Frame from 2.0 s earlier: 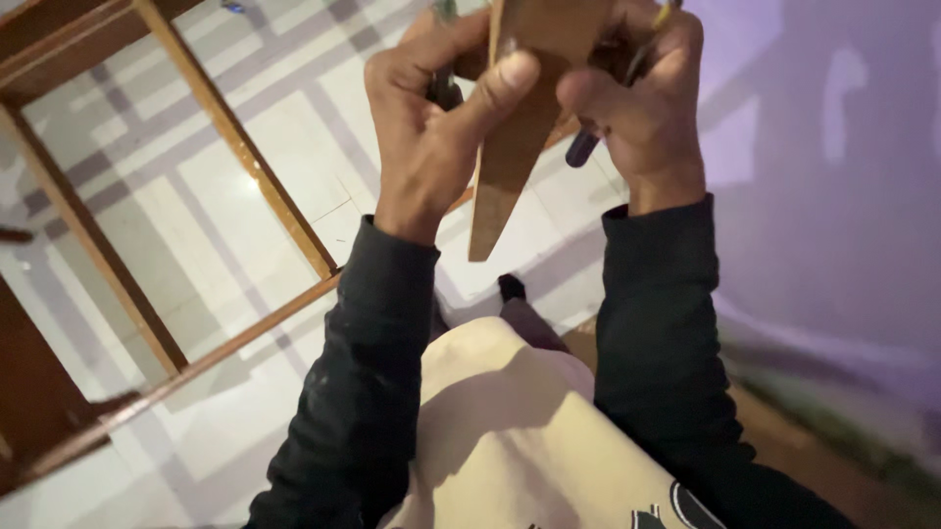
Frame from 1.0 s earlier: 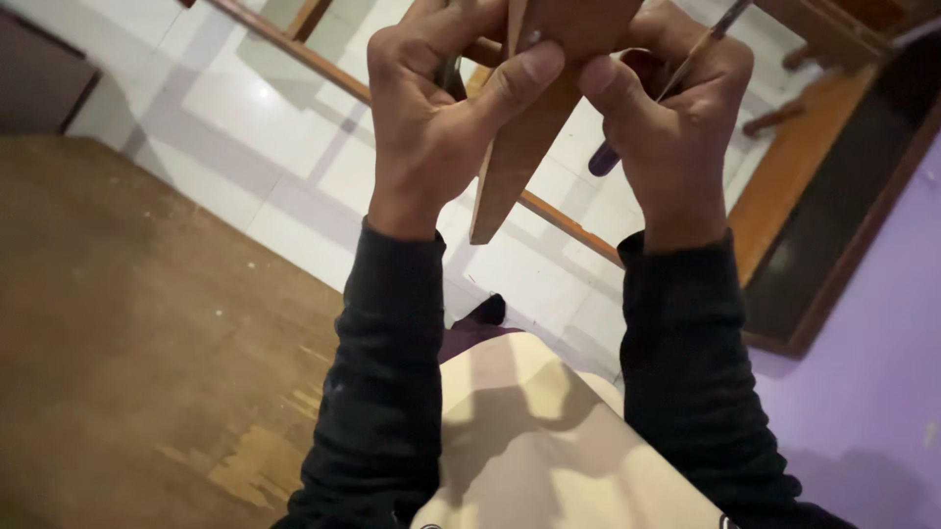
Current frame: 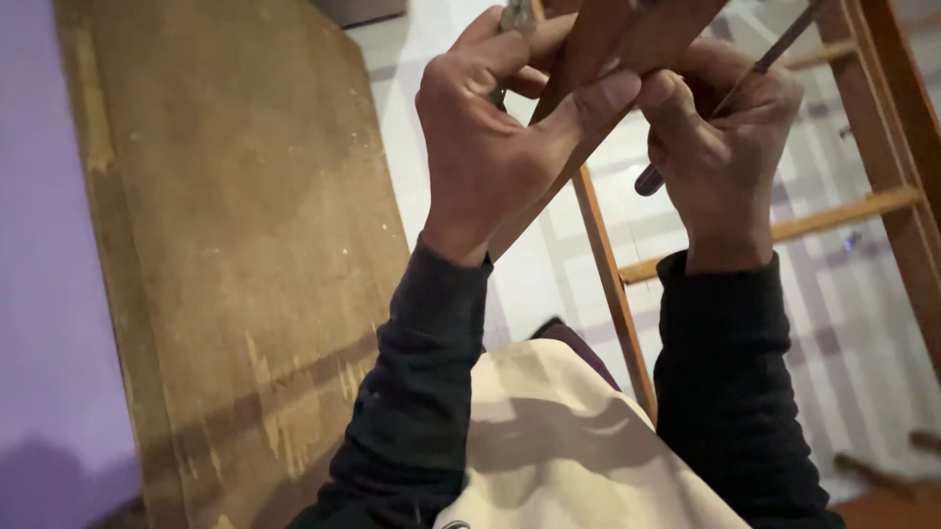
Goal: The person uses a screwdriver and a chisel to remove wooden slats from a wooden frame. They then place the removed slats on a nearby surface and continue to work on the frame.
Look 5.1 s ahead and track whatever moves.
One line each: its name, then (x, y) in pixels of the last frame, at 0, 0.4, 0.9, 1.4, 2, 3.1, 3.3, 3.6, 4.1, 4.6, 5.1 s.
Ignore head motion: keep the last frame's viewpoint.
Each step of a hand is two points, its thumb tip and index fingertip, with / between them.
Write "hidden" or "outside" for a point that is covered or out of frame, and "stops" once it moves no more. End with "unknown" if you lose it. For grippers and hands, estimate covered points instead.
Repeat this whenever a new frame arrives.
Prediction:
wooden slat with notched end: (576, 103) outside outside outside outside outside outside (300, 8) outside (260, 6) (252, 35)
purple-handled screwdriver: (728, 100) outside outside outside outside outside outside outside outside outside outside
small clear-handled tester screwdriver: (515, 22) outside outside outside outside outside outside outside outside outside (205, 7)
left hand: (630, 91)/(593, 33) outside outside outside outside outside outside outside outside outside outside
right hand: (651, 81)/(635, 62) outside outside outside outside outside outside outside outside outside outside

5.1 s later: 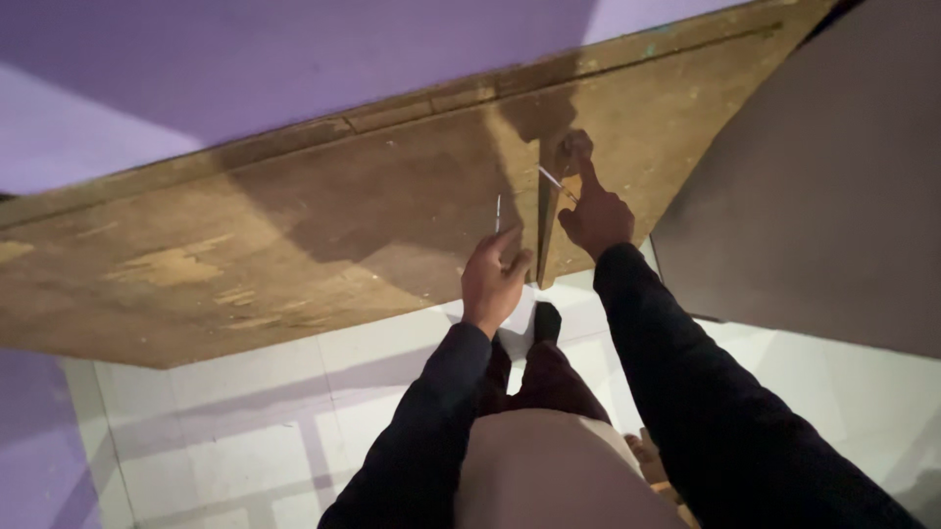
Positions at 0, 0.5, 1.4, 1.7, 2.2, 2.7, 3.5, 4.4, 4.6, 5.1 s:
wooden slat with notched end: (553, 213) (554, 190) stops
purple-handled screwdriver: (570, 197) (581, 159) (569, 217) (519, 245) (413, 340) (250, 500) outside outside outside outside
small clear-handled tester screwdriver: (498, 228) (479, 227) (467, 296) (437, 324) (317, 417) outside outside outside outside outside
left hand: (528, 251)/(518, 224) (509, 243)/(496, 220) (492, 294)/(485, 291) (463, 329)/(436, 306) (349, 418)/(308, 390) outside outside outside outside outside
right hand: (566, 216)/(586, 147) (577, 178)/(592, 101) (536, 233)/(541, 226) (479, 261)/(488, 262) (372, 358)/(368, 336) (202, 476)/(230, 502) outside outside outside outside

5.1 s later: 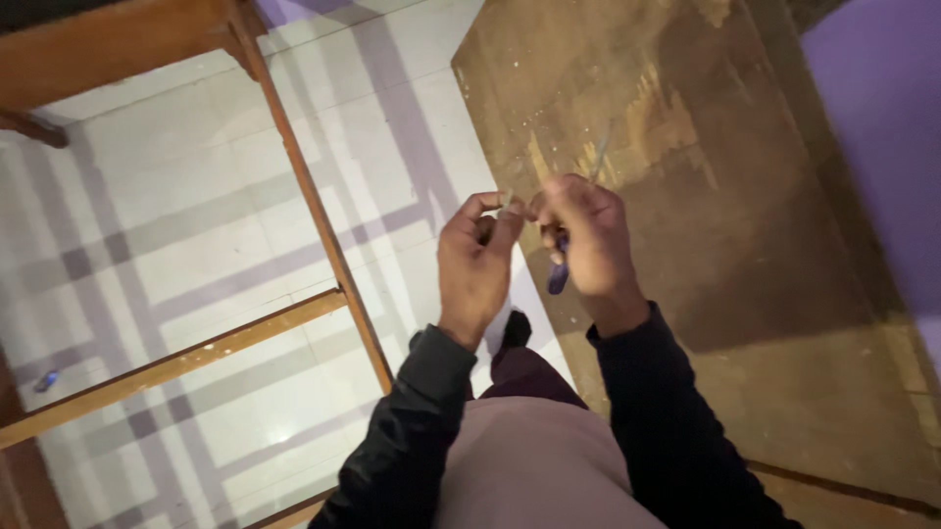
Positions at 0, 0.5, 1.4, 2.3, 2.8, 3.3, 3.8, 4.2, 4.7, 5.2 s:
paint-speckled wooden slat: (174, 366) (174, 366) (174, 366) (174, 366) (174, 366) (174, 366) (174, 366) (210, 351) (207, 364) (210, 339)
purple-handled screwdriver: (576, 220) (469, 221) (365, 260) (323, 287) (304, 284) (302, 304) (318, 294) (316, 290) hidden hidden
small clear-handled tester screwdriver: (500, 213) (367, 224) (282, 354) (279, 367) (282, 353) (277, 348) (281, 347) (270, 358) (277, 352) (286, 344)
left hand: (514, 213)/(519, 210) (367, 232)/(394, 227) (287, 359)/(309, 354) (284, 347)/(292, 357) (282, 338)/(277, 350) (278, 332)/(293, 331) (282, 333)/(297, 332) (263, 349)/(284, 348) (236, 352)/(263, 345) (247, 341)/(269, 330)
right hand: (556, 180)/(546, 214) (440, 183)/(434, 227) (345, 269)/(344, 278) (299, 292)/(307, 297) (301, 311)/(298, 285) (301, 333)/(286, 301) (320, 317)/(301, 301) (314, 322)/(300, 301) (335, 330)/(328, 310) (368, 328)/(356, 302)

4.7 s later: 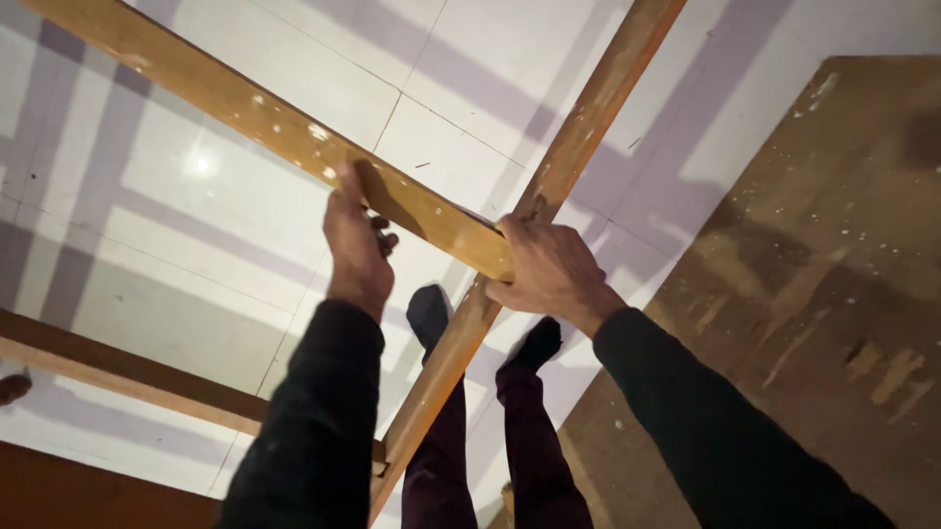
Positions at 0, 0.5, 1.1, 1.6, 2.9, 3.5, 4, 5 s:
paint-speckled wooden slat: (272, 125) (351, 125) (889, 173) outside hidden hidden hidden outside
small clear-handled tester screwdriver: (400, 232) (458, 273) (743, 315) outside hidden hidden hidden outside
left hand: (339, 161)/(370, 178) (414, 210)/(450, 216) (823, 339)/(783, 319) outside unknown
right hand: (497, 282)/(510, 240) (568, 356)/(586, 300) outside/(797, 512) outside outside outside outside outside

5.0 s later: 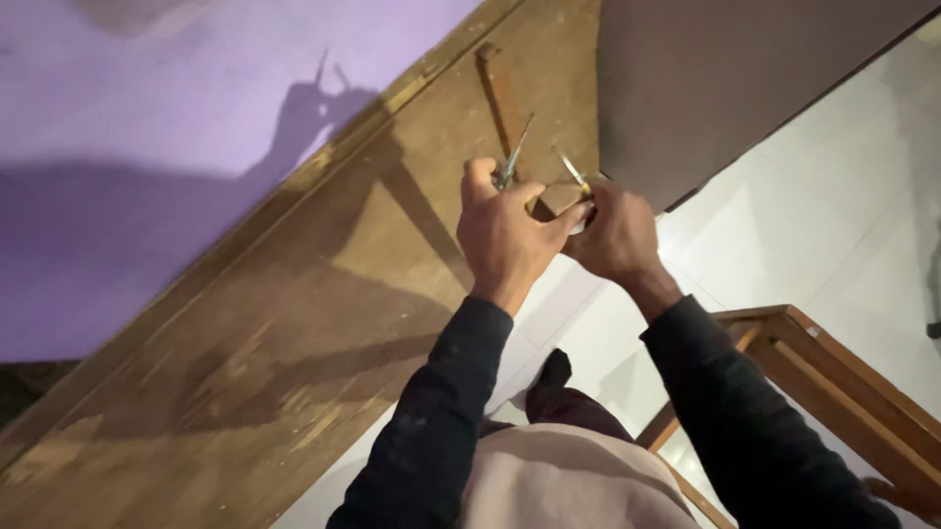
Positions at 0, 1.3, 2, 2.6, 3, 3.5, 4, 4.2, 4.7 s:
paint-speckled wooden slat: (559, 203) (547, 210) (526, 194) (500, 177) (498, 173) (498, 172) (481, 152) stops
purple-handled screwdriver: (585, 188) (570, 162) (567, 199) (566, 160) (566, 152) (564, 152) (578, 124) (595, 101) (649, 42)
small clear-handled tester screwdriver: (510, 162) (544, 148) hidden hidden hidden hidden (474, 45) (496, 8) outside
left hand: (584, 207)/(539, 189) (547, 177)/(562, 158) (507, 137)/(516, 127) (467, 120)/(476, 84) (469, 127)/(471, 74) (480, 122)/(468, 77) (505, 79)/(486, 37) (531, 45)/(517, 13) outside
right hand: (547, 225)/(566, 195) (550, 188)/(568, 157) (560, 178)/(556, 171) (563, 149)/(559, 143) (564, 139)/(558, 135) (561, 141)/(552, 139) (574, 116)/(565, 110) (588, 94)/(581, 85) (646, 59)/(633, 41)

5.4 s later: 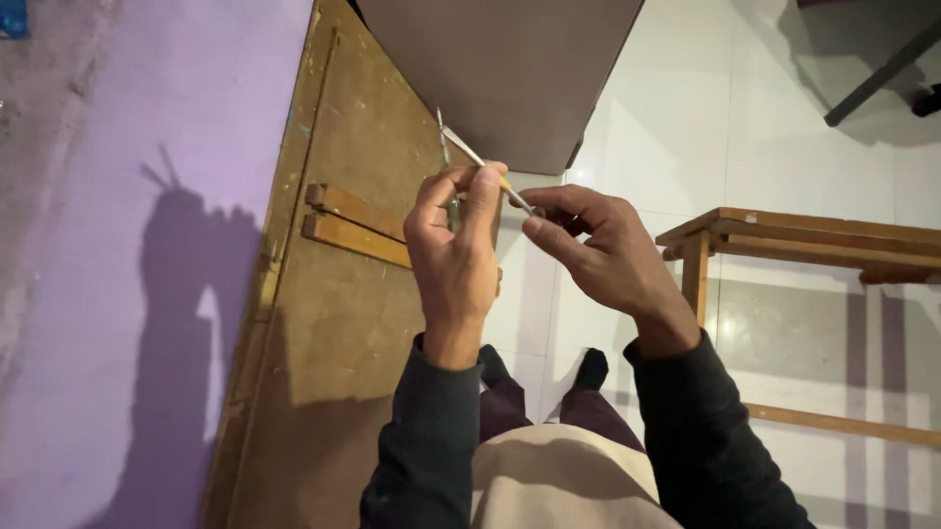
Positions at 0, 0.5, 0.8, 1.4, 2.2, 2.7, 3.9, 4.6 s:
purple-handled screwdriver: (518, 198) (567, 216) (626, 220) (702, 228) (754, 207) (801, 320) outside outside
small clear-handled tester screwdriver: (448, 173) (518, 203) (589, 218) (670, 229) (682, 249) (751, 318) outside outside
left hand: (486, 170)/(498, 169) (566, 194)/(565, 185) (644, 214)/(633, 202) (716, 218)/(705, 206) (738, 254)/(726, 197) (819, 332)/(805, 324) outside outside
right hand: (528, 225)/(523, 204) (581, 247)/(586, 202) (628, 276)/(632, 229) (705, 261)/(701, 242) (748, 268)/(754, 236) (792, 372)/(820, 346) outside outside

